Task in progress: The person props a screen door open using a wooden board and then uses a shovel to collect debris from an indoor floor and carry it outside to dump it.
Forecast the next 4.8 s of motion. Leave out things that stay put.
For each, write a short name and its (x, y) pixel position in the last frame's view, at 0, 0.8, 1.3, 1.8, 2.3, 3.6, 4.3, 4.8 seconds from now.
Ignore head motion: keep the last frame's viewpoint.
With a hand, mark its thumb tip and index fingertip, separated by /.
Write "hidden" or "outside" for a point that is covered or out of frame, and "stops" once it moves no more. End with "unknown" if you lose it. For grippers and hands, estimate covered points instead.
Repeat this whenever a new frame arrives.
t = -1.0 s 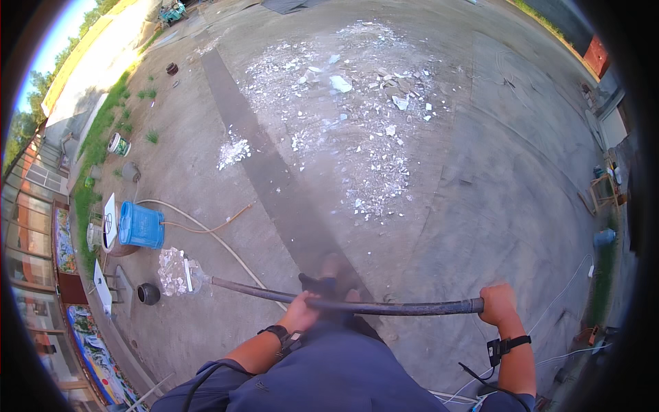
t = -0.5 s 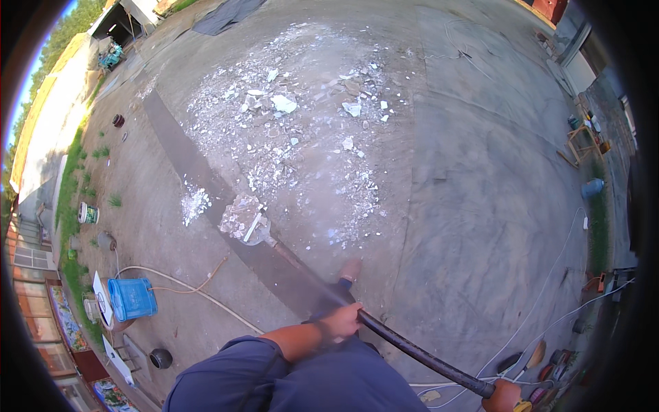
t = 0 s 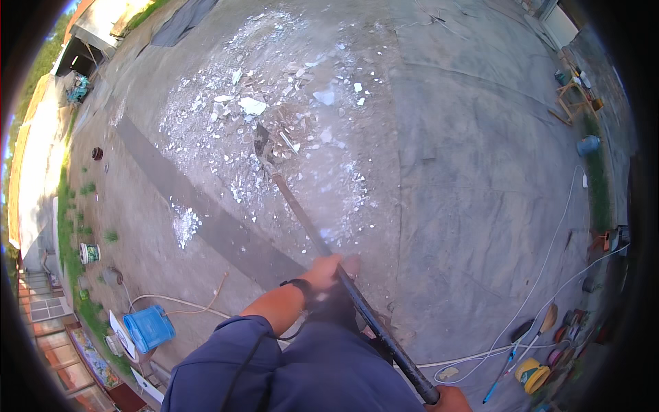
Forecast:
long-handled metal shovel: (318, 244) (301, 317) (354, 310) (359, 271) (356, 262) (395, 342) (464, 365) (481, 381)
left hand: (336, 269)/(338, 262) (277, 276)/(280, 280) (331, 263)/(329, 268) (350, 231)/(348, 235) (355, 231)/(353, 235) (394, 285)/(392, 290) (476, 332)/(474, 335) (491, 361)/(490, 363)
right hand: (430, 404)/(436, 396) (450, 381)/(454, 376) (483, 394)/(486, 393) (436, 404)/(440, 402) (420, 407)/(424, 404) outside outside outside

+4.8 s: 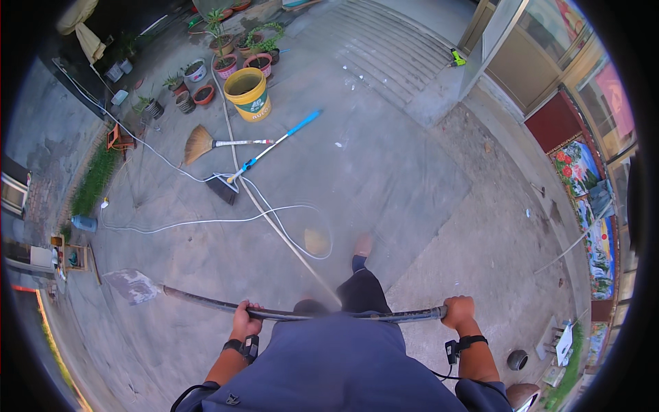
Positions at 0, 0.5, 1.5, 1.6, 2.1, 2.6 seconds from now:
long-handled metal shovel: (266, 314) (292, 243) (326, 99) (334, 90) (364, 41) (376, 12)
left hand: (247, 299)/(248, 302) (263, 243)/(265, 245) (301, 110)/(304, 110) (308, 101)/(311, 100) (332, 61)/(335, 60) (350, 27)/(353, 25)
right hand: (448, 312)/(449, 309) (464, 196)/(462, 193) (451, 98)/(449, 97) (450, 92)/(448, 91) (446, 45)/(444, 45) (451, 27)/(449, 27)

